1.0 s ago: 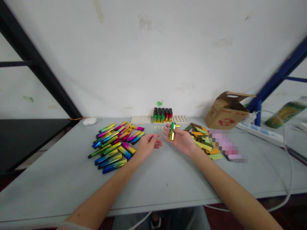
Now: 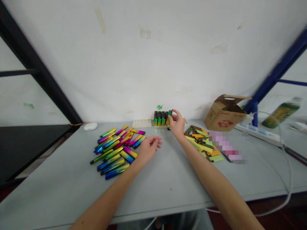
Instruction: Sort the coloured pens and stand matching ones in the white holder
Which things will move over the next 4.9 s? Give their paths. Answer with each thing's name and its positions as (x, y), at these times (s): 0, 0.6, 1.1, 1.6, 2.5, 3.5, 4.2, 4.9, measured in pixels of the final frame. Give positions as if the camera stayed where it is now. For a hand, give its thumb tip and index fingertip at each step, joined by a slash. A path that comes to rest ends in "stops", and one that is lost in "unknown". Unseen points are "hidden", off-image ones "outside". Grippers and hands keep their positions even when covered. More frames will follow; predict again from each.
green and gold lighter: (170, 128) hidden hidden (176, 129) (168, 135) (155, 140) (157, 141) (153, 141)
left hand: (160, 140)/(161, 140) (163, 142)/(164, 143) (164, 143)/(165, 144) (163, 144)/(164, 148) (158, 140)/(156, 137) (155, 134)/(159, 135) (157, 136)/(162, 139) (150, 131)/(154, 142)
right hand: (169, 116)/(171, 111) (170, 122)/(168, 117) (171, 121)/(170, 113) (176, 133)/(173, 129) (170, 134)/(166, 134) (178, 122)/(165, 127) (184, 121)/(166, 124) (182, 123)/(167, 124)

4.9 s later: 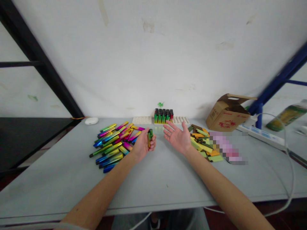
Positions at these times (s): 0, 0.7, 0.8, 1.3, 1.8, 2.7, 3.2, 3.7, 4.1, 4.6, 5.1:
green and gold lighter: (150, 137) (148, 136) (149, 136) (149, 136) (149, 136) (148, 135) (147, 135) (149, 136) (148, 135) (153, 134) (158, 135)
left hand: (149, 128)/(153, 139) (148, 129)/(149, 140) (149, 130)/(150, 140) (149, 132)/(151, 141) (149, 131)/(150, 140) (148, 129)/(150, 140) (146, 128)/(148, 140) (148, 130)/(150, 141) (146, 127)/(150, 140) (160, 135)/(160, 134) (166, 142)/(164, 140)
right hand: (183, 121)/(167, 122) (182, 121)/(167, 122) (182, 121)/(167, 122) (181, 122)/(168, 121) (181, 122)/(167, 122) (180, 122)/(167, 122) (180, 122)/(167, 122) (180, 122)/(167, 122) (180, 122)/(167, 122) (161, 132)/(159, 131) (156, 139)/(157, 139)

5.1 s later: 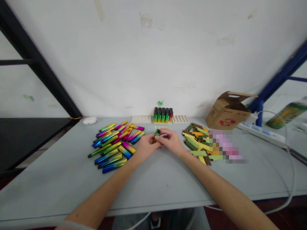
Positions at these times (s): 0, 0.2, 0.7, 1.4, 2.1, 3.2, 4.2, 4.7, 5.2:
green and gold lighter: (157, 134) (165, 129) (172, 129) (171, 128) (173, 125) (175, 120) (173, 118) (171, 117) (173, 118)
right hand: (155, 138)/(156, 138) (167, 124)/(163, 125) (168, 124)/(165, 123) (173, 124)/(165, 122) (171, 123)/(170, 121) (176, 118)/(177, 115) (173, 118)/(175, 113) (172, 121)/(173, 112) (173, 119)/(176, 114)

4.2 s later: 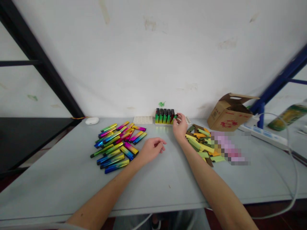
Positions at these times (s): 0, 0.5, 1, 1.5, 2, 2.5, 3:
left hand: (163, 145)/(166, 145) (163, 145)/(166, 146) (163, 144)/(166, 146) (163, 145)/(166, 143) (163, 144)/(165, 139) (165, 142)/(162, 144) (161, 135)/(156, 137)
right hand: (175, 119)/(176, 114) (174, 122)/(175, 113) (175, 120)/(178, 115) (177, 120)/(178, 114) (176, 122)/(174, 114) (175, 121)/(176, 112) (165, 137)/(163, 146)

